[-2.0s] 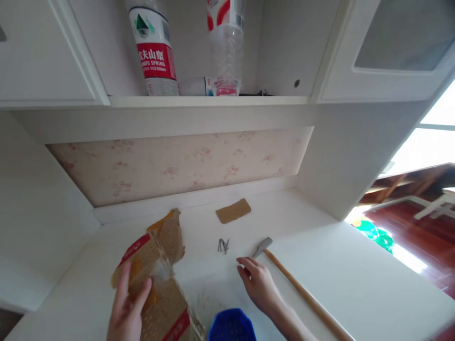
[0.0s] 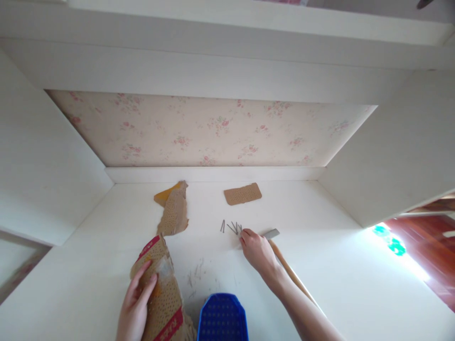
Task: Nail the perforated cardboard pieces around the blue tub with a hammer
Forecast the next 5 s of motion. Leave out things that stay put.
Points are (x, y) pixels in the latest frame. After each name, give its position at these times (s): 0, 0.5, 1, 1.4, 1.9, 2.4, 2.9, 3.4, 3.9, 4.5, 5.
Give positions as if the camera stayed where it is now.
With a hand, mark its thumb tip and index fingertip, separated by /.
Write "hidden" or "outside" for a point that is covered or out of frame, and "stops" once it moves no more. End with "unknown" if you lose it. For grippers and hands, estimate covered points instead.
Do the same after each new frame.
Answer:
large perforated cardboard with red tape: (162, 296) (163, 292) (164, 289) (167, 300) (136, 295) (197, 310) (208, 314) (206, 317) (203, 319) (183, 318) (236, 317)
thin metal nail: hidden hidden hidden hidden hidden hidden hidden (244, 229) (251, 223) (227, 231) hidden
left hand: (153, 272)/(150, 261) (156, 272)/(153, 263) (156, 272)/(154, 264) (163, 271)/(141, 256) (137, 267)/(128, 238) (199, 298)/(206, 267) (224, 265)/(227, 255) (223, 267)/(225, 265) (219, 269)/(223, 270) (183, 257)/(186, 252) (205, 297)/(202, 270)
right hand: (239, 241)/(241, 239) (246, 270)/(240, 274) (242, 273)/(238, 278) (235, 287)/(232, 283) (230, 255)/(225, 255) unknown

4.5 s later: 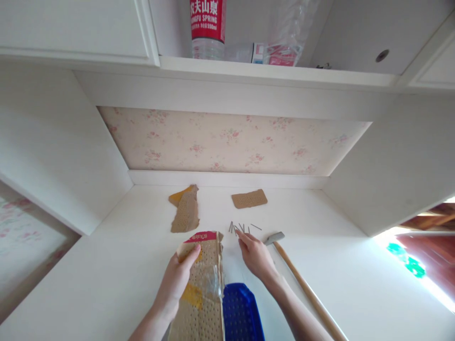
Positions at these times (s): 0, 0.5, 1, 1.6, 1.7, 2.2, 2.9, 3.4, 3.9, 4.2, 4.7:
large perforated cardboard with red tape: (200, 296) (248, 294) (265, 303) (262, 285) (263, 287) (264, 297) (254, 300) (194, 286) (189, 269) stops
blue plastic tub: (242, 314) (242, 314) (236, 292) (231, 273) (230, 273) (212, 239) stops
left hand: (201, 244)/(201, 243) (222, 274)/(216, 256) unknown
right hand: (241, 241)/(235, 235) (249, 256)/(240, 250) (256, 269)/(247, 248) (256, 236)/(249, 228) (254, 236)/(248, 229) (242, 255)/(234, 243) (249, 256)/(239, 247) (234, 283)/(230, 265) (244, 261)/(242, 265) (248, 263)/(246, 263) (259, 235)/(258, 235)

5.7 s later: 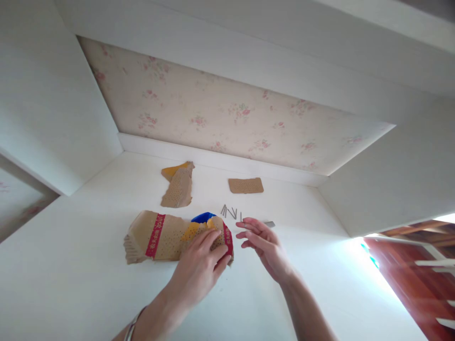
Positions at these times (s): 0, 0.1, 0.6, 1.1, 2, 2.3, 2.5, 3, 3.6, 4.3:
wooden-handled hammer: (269, 224) (269, 224) (269, 224) (269, 224) (269, 224) (269, 224) (283, 261) (280, 265) (258, 262) (255, 263)
thin metal nail: (240, 237) (238, 239) (230, 238) (229, 238) (232, 235) (230, 236) (230, 236) (230, 235) hidden hidden
left hand: (226, 254)/(229, 253) (226, 256)/(231, 251) (226, 254)/(232, 248) (225, 254)/(230, 251) (229, 238)/(234, 233) (230, 239)/(231, 242) (229, 239)/(229, 244) (229, 238)/(230, 244) (228, 238)/(229, 247) (228, 237)/(229, 248)
right hand: (245, 228)/(242, 222) (241, 236)/(239, 230) (233, 237)/(229, 247) (233, 240)/(226, 247) (229, 245)/(225, 242) (267, 245)/(272, 237) (274, 250)/(271, 252) (258, 259)/(265, 279) (245, 263)/(254, 283) (245, 265)/(253, 285)

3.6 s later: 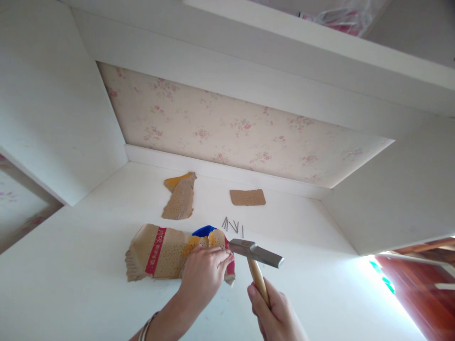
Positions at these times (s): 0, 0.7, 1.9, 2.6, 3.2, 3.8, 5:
wooden-handled hammer: (260, 284) (257, 286) (253, 285) (248, 291) (273, 276) (277, 266) (287, 287)
left hand: (229, 254)/(230, 264) (229, 254)/(230, 265) (230, 261)/(227, 251) (230, 264)/(226, 247) (230, 264)/(225, 243) (230, 264)/(227, 249) (229, 262)/(228, 241)
right hand: (247, 283)/(256, 306) (246, 285)/(255, 308) (243, 284)/(253, 306) (240, 288)/(252, 311) (263, 274)/(269, 293) (278, 271)/(275, 261) (240, 242)/(240, 236)

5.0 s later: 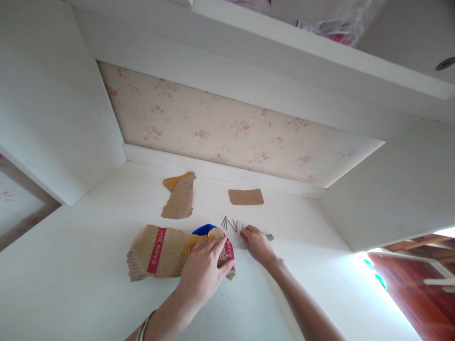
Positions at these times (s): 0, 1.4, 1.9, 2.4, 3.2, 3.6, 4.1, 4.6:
wooden-handled hammer: (270, 238) (270, 238) (270, 238) (270, 238) (284, 283) (259, 276) (253, 273) (255, 271)
thin metal nail: (243, 228) (230, 245) (232, 245) (232, 247) (234, 247) hidden hidden hidden
left hand: (230, 260)/(228, 239) (230, 258)/(229, 250) (229, 246)/(234, 242) (229, 245)/(232, 249) (229, 244)/(227, 257) stops
right hand: (239, 241)/(239, 235) (236, 244)/(232, 246) (234, 247)/(236, 246) (263, 249)/(264, 249) (276, 260)/(268, 263) (255, 271)/(244, 270) (250, 272)/(241, 273) (251, 273)/(240, 273)

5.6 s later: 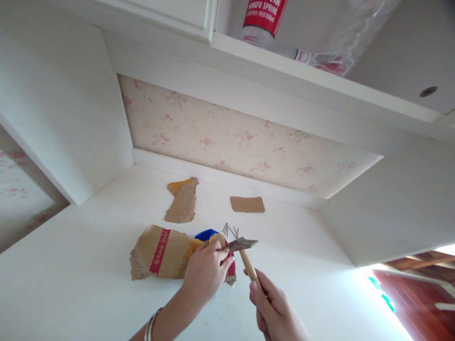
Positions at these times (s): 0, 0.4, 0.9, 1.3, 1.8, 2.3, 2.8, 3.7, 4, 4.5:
wooden-handled hammer: (255, 278) (249, 279) (253, 279) (244, 280) (271, 276) (277, 270) (274, 263) stops
thin metal nail: (237, 232) (237, 232) (237, 232) (237, 232) (237, 232) (237, 232) (237, 232) (236, 233) (238, 236) (232, 245)
left hand: (231, 255)/(231, 256) (231, 257)/(231, 257) (229, 262)/(227, 251) (229, 262)/(227, 244) (228, 261)/(229, 248) (230, 261)/(231, 261) (218, 249)/(225, 239) (217, 249)/(224, 240) (220, 252)/(225, 244) (228, 257)/(227, 249)
right hand: (251, 278)/(243, 279) (248, 278)/(241, 278) (251, 278)/(244, 277) (245, 280)/(240, 285) (264, 271)/(262, 273) (271, 267)/(267, 265) (267, 262)/(267, 254) (235, 247)/(235, 241) (239, 240)/(236, 237) (238, 245)/(234, 247)

